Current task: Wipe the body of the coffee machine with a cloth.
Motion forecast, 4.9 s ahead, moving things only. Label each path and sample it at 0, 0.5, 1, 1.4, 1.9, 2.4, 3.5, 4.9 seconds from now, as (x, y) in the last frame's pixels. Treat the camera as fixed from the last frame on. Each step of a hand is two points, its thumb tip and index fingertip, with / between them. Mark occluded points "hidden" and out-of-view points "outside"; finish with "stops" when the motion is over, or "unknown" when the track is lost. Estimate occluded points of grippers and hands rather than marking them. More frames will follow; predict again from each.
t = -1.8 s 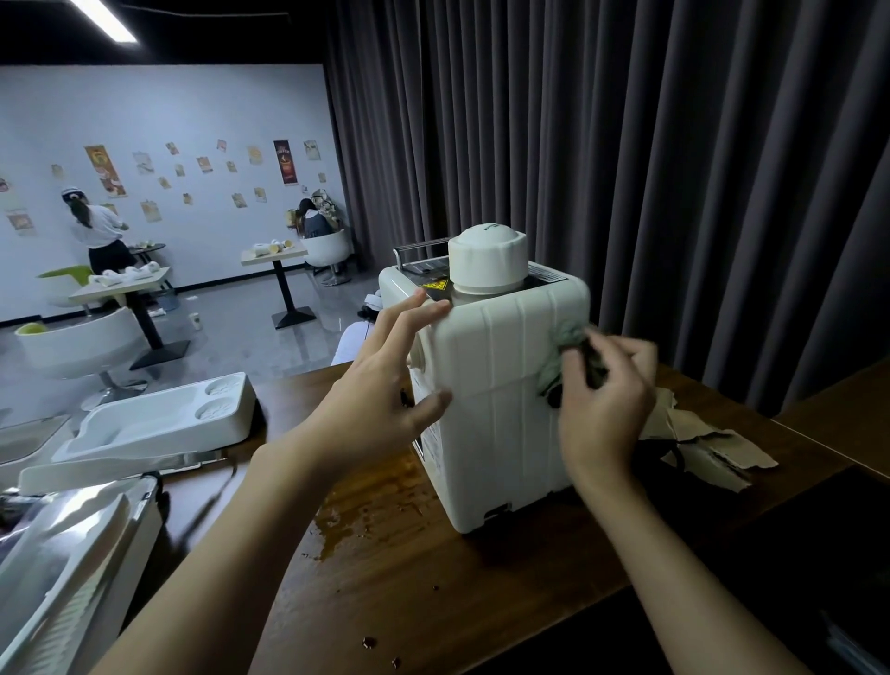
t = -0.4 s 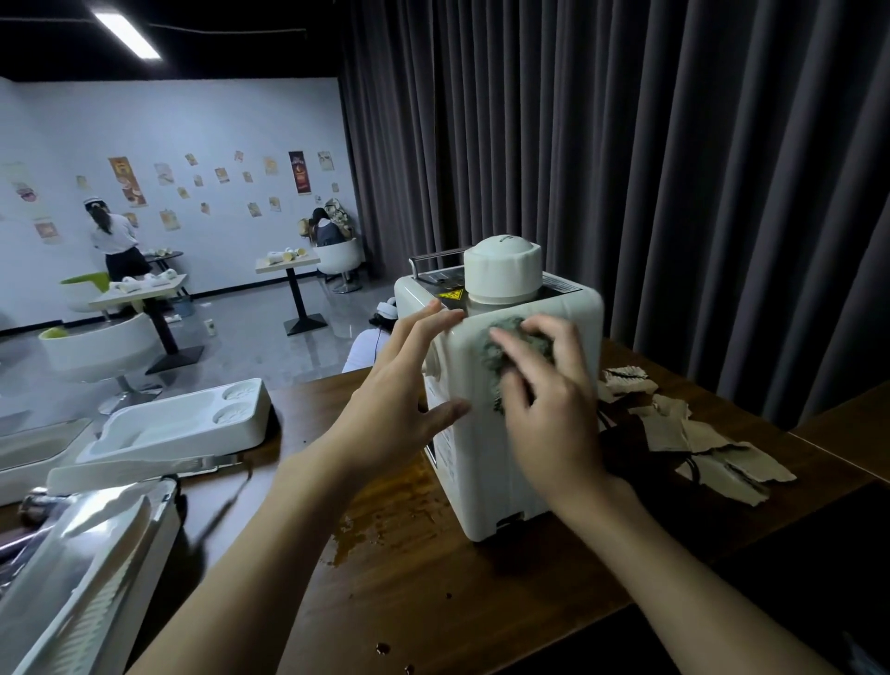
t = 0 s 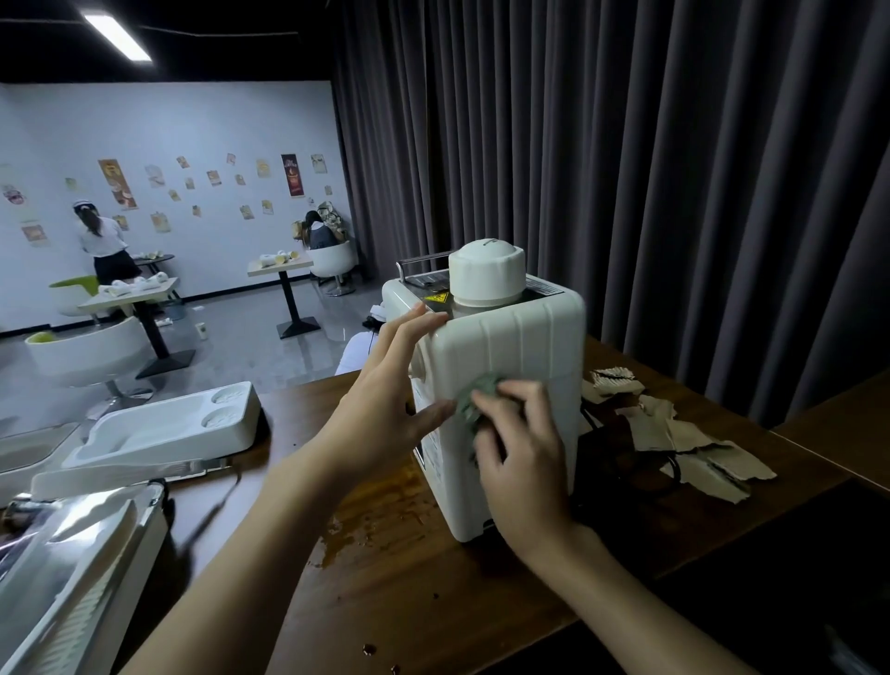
green cleaning cloth: (485, 406) (588, 387) (510, 416) (531, 275) (521, 273) (555, 307) (537, 331) (537, 347)
white coffee machine: (489, 397) (498, 398) (433, 402) (443, 404) (446, 404) (463, 414) (443, 417) (443, 417)
left hand: (455, 405)/(447, 316) (474, 353)/(418, 309) (347, 364)/(337, 304) (452, 288)/(378, 260) (453, 285)/(395, 272) (388, 305)/(367, 258) (395, 340)/(408, 330) (370, 340)/(401, 334)
right hand: (488, 421)/(477, 389) (580, 374)/(578, 348) (503, 418)/(490, 386) (524, 263)/(508, 248) (517, 260)/(496, 252) (542, 291)/(529, 267) (534, 321)/(540, 305) (533, 348)/(538, 320)

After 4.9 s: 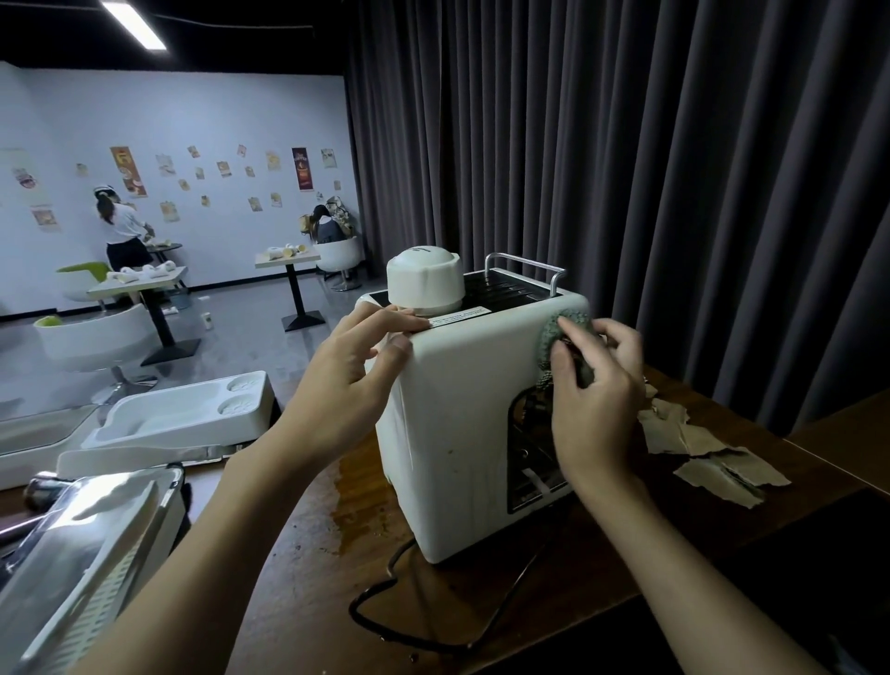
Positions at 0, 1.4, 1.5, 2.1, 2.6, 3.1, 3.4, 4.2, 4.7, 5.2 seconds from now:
green cleaning cloth: (563, 345) (541, 375) (514, 384) (454, 448) (459, 471) (464, 492) (470, 519) (491, 540) (556, 496) (542, 504)
left hand: (403, 331)/(433, 327) (412, 351)/(430, 325) (411, 349)/(430, 327) (420, 367)/(426, 323) (428, 376)/(428, 325) stops
right hand: (560, 346)/(566, 319) (529, 377)/(541, 351) (498, 392)/(510, 366) (440, 463)/(444, 440) (443, 485)/(446, 465) (448, 504)/(452, 489) (453, 523)/(463, 511) (487, 526)/(498, 508) (557, 492)/(570, 467) (520, 502)/(545, 472)

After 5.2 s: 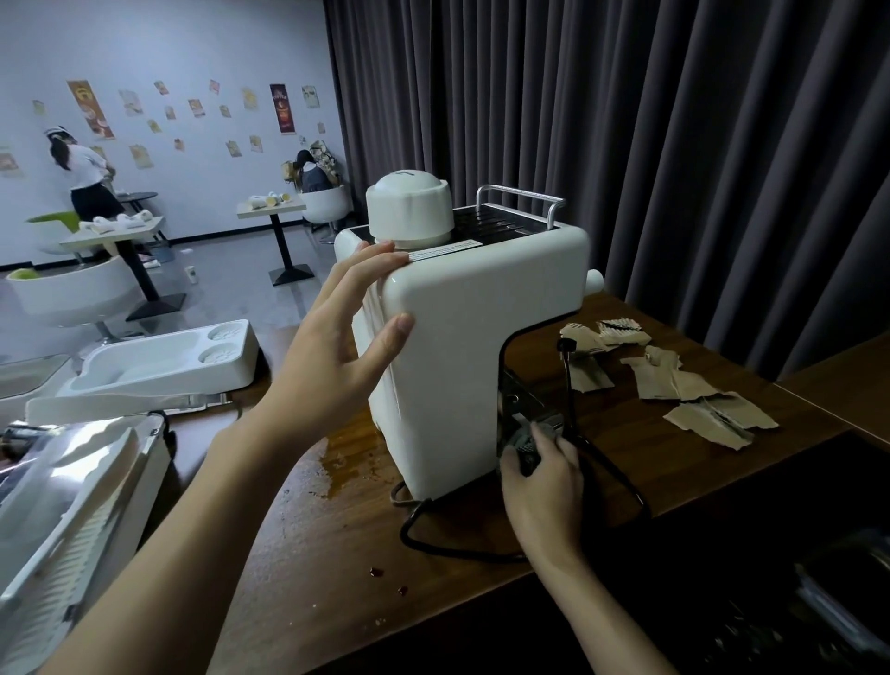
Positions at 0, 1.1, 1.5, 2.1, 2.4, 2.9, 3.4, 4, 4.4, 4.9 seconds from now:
green cleaning cloth: (531, 447) (452, 475) (465, 467) (449, 461) (454, 446) (479, 425) (451, 402) (494, 318) (499, 258) (471, 267)
right hand: (510, 445)/(535, 416) (436, 474)/(455, 452) (435, 479)/(481, 434) (437, 475)/(459, 431) (436, 457)/(470, 418) (457, 426)/(491, 397) (433, 410)/(450, 383) (463, 329)/(493, 293) (487, 273)/(497, 235) (459, 277)/(462, 241)

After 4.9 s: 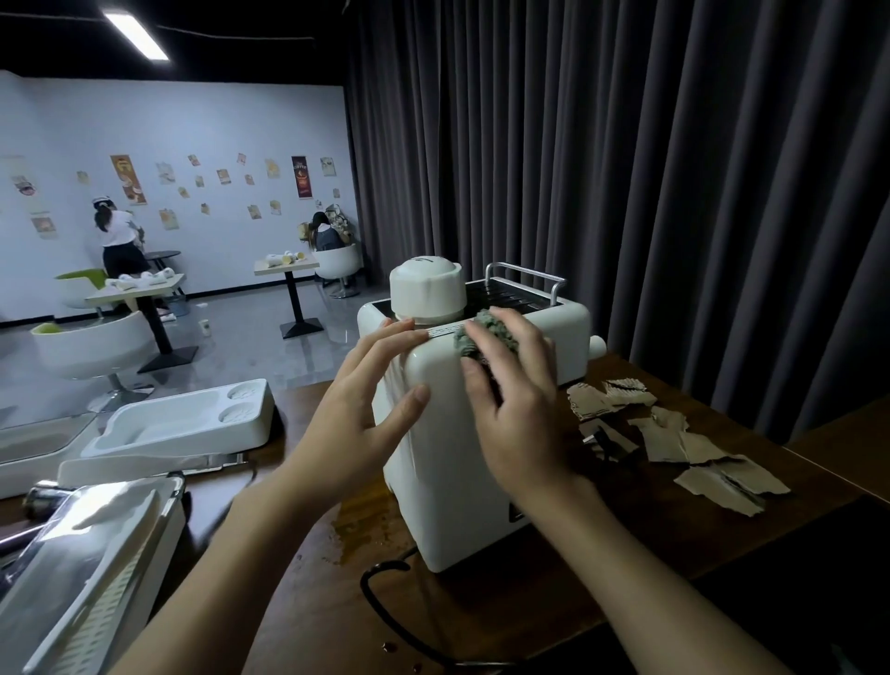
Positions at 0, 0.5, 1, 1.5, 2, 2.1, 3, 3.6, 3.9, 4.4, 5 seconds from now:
green cleaning cloth: (484, 344) (455, 390) (484, 388) (526, 300) (522, 306) stops
left hand: (431, 387)/(434, 333) (407, 386)/(429, 334) (410, 380)/(432, 333) (450, 291)/(420, 240) (454, 295)/(419, 257) (458, 295)/(415, 250) (446, 306)/(393, 240) (450, 309)/(394, 240) (440, 308)/(395, 240) (447, 311)/(392, 247) (440, 305)/(387, 236)
right hand: (473, 353)/(476, 320) (442, 412)/(457, 361) (467, 405)/(476, 359) (529, 306)/(508, 287) (503, 307)/(500, 301) stops

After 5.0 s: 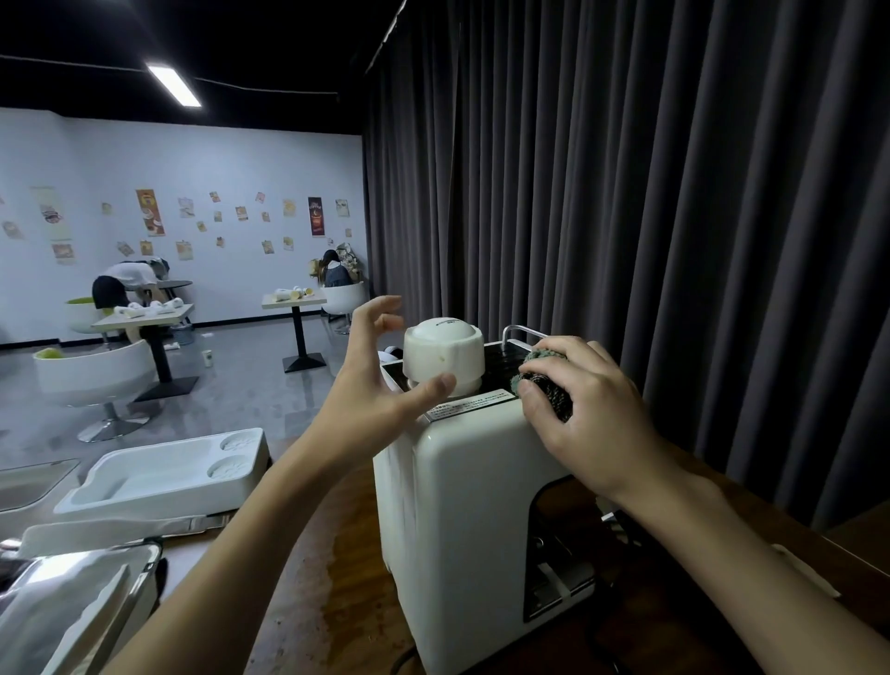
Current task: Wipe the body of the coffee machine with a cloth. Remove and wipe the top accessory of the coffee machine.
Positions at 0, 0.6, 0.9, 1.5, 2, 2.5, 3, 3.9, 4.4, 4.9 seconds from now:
green cleaning cloth: (542, 380) (544, 380) (543, 381) (543, 381) (543, 382) (553, 375) (571, 341) outside outside outside
round white coffee machine cap: (444, 355) (444, 355) (445, 354) (443, 353) (443, 354) (443, 352) (473, 325) (879, 532) outside outside
left hand: (457, 378)/(403, 299) (458, 374)/(414, 298) (452, 373)/(417, 299) (449, 366)/(417, 292) (427, 352)/(413, 295) (427, 369)/(434, 304) (489, 350)/(452, 280) outside/(847, 490) outside/(864, 534) outside/(839, 519)
right hand: (523, 380)/(519, 372) (523, 379)/(519, 370) (523, 380)/(519, 370) (523, 380)/(519, 369) (524, 380)/(518, 371) (528, 382)/(526, 364) (553, 340)/(581, 291) outside outside outside

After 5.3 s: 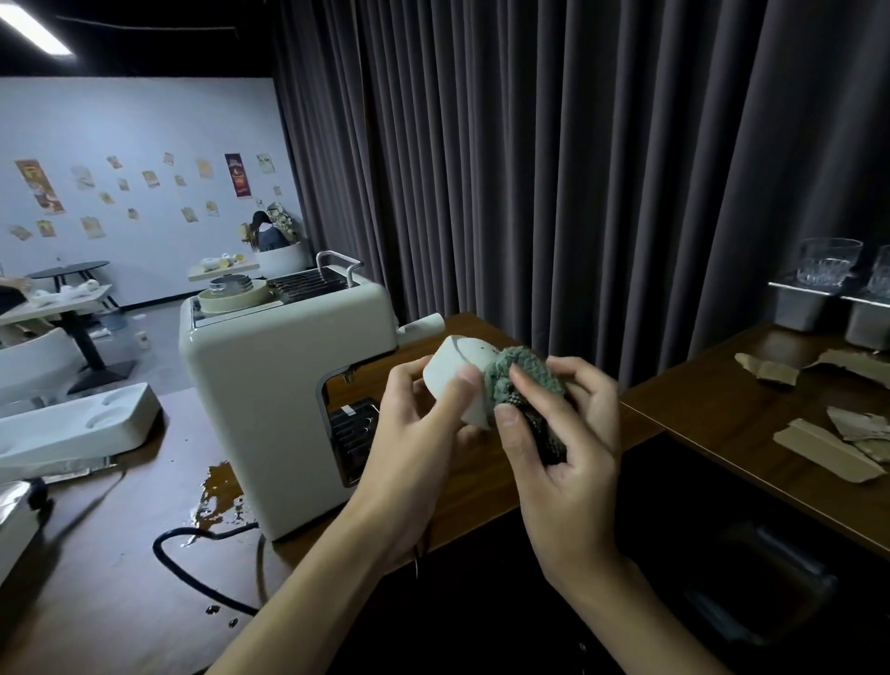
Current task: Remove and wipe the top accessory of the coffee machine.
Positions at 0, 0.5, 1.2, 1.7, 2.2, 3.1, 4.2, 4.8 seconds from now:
green cleaning cloth: (524, 394) (513, 403) (531, 392) (514, 402) (495, 403) (480, 407) (481, 406) (470, 411)
round white coffee machine cap: (463, 377) (455, 361) (457, 372) (444, 378) (437, 381) (424, 381) (420, 383) (410, 377)
left hand: (473, 368)/(462, 361) (476, 362)/(440, 354) (474, 384)/(442, 350) (475, 412)/(439, 360) (442, 384)/(420, 368) (443, 399)/(418, 364) (444, 405)/(417, 366) (413, 378)/(398, 355)
right hand: (509, 404)/(517, 367) (501, 413)/(497, 388) (517, 400)/(514, 363) (506, 410)/(500, 376) (476, 419)/(475, 383) (469, 423)/(463, 387) (465, 421)/(459, 386) (459, 423)/(455, 390)

